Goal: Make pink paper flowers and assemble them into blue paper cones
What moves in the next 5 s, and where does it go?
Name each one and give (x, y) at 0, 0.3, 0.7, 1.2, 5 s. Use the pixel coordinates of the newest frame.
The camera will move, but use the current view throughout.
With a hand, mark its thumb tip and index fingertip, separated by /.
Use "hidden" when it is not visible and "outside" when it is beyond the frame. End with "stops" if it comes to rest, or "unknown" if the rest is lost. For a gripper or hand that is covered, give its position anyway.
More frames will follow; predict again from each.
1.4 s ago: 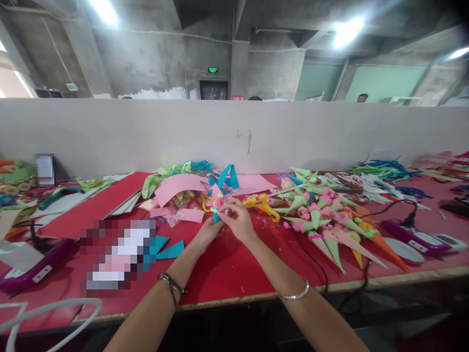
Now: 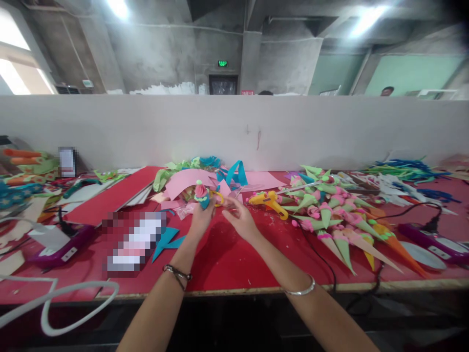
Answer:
blue paper cone with pink flower: (203, 198) (211, 200) (217, 201) (222, 201) (244, 208)
left hand: (218, 198)/(215, 210) (226, 201)/(224, 216) (230, 205)/(227, 214) (234, 207)/(228, 224) unknown
right hand: (223, 212)/(222, 198) (226, 209)/(221, 206) (235, 202)/(231, 206) (236, 201)/(231, 197) (232, 205)/(235, 203)

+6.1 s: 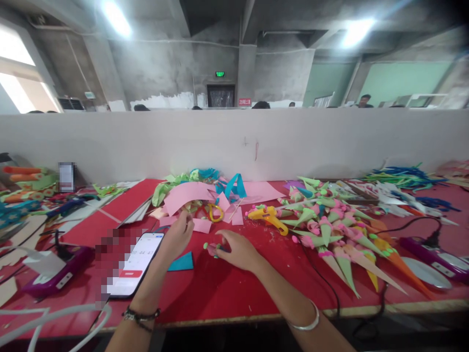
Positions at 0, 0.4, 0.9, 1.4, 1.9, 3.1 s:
left hand: (191, 221)/(193, 223) (193, 224)/(195, 224) (194, 221)/(198, 219) (193, 239)/(198, 239) unknown
right hand: (214, 251)/(216, 235) (219, 241)/(220, 240) (219, 241)/(221, 248) (223, 243)/(223, 251) stops

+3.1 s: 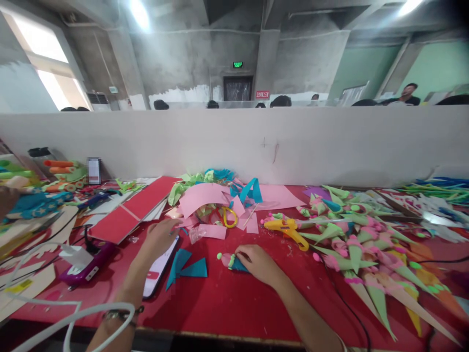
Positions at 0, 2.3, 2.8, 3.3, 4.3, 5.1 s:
blue paper cone with pink flower: (234, 262) (234, 262) (234, 262) (234, 255) (246, 256) (251, 266)
right hand: (239, 254)/(236, 260) (242, 249)/(241, 254) (241, 248)/(239, 251) (232, 263)/(230, 250) (243, 266)/(241, 240) (252, 276)/(254, 253)

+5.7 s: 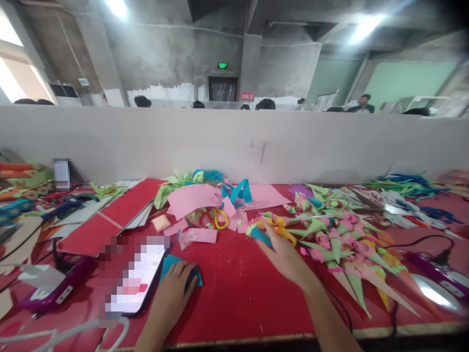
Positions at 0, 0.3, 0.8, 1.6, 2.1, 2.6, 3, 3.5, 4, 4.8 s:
blue paper cone with pink flower: (256, 234) (260, 220) (266, 200) stops
large pink paper sheet: (193, 198) (193, 198) (191, 198) (227, 249) (249, 282) (241, 273) stops
left hand: (195, 275)/(197, 266) (194, 275)/(197, 267) (198, 281)/(199, 268) (197, 282)/(186, 255) (228, 315)/(239, 311) (222, 289)/(211, 263) (226, 290)/(224, 276) (264, 331)/(259, 286) (269, 346)/(259, 286) (270, 348)/(264, 290)
right hand: (259, 237)/(259, 218) (248, 200)/(249, 187) (203, 201)/(200, 201) (265, 266)/(257, 261) (280, 307)/(271, 299) (268, 276)/(270, 286) (268, 277)/(269, 283) (267, 275)/(268, 282) (267, 273)/(267, 278) (267, 273)/(267, 277)

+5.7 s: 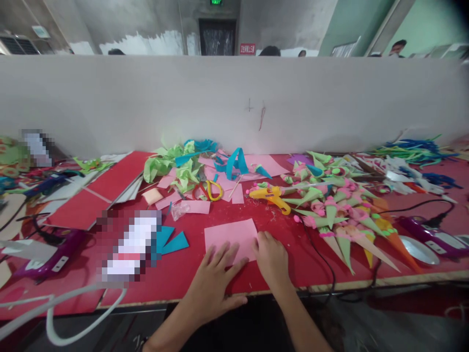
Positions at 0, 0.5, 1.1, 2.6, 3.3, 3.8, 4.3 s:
large pink paper sheet: (232, 242) (231, 245) (231, 245) (230, 246) (226, 245) (233, 253) (235, 265)
left hand: (247, 301)/(248, 259) (212, 305)/(220, 267) (207, 307)/(214, 272) (191, 263)/(200, 240) (222, 246)/(224, 241) (231, 250)/(235, 238) (228, 258)/(232, 246)
right hand: (258, 239)/(258, 243) (258, 239)/(258, 243) (256, 241)/(255, 231) (242, 271)/(233, 246) (251, 235)/(244, 236) (250, 229)/(243, 227) (249, 234)/(256, 248)

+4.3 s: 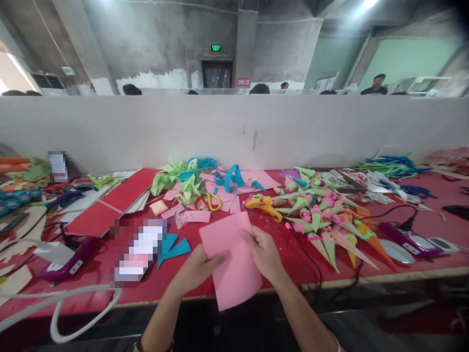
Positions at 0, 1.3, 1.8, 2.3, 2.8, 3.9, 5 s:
large pink paper sheet: (232, 260) (240, 276) (239, 282) (230, 269) (242, 283) (228, 250) (235, 256)
left hand: (226, 253)/(230, 246) (210, 253)/(201, 272) (221, 256)/(217, 272) (209, 257)/(215, 259) (224, 249)/(230, 249) (222, 250)/(215, 266) (222, 249)/(215, 261)
right hand: (243, 232)/(249, 245) (273, 241)/(274, 251) (227, 254)/(221, 260) (266, 241)/(260, 235) (237, 254)/(245, 268) (222, 271)/(221, 232) (240, 241)/(236, 237)

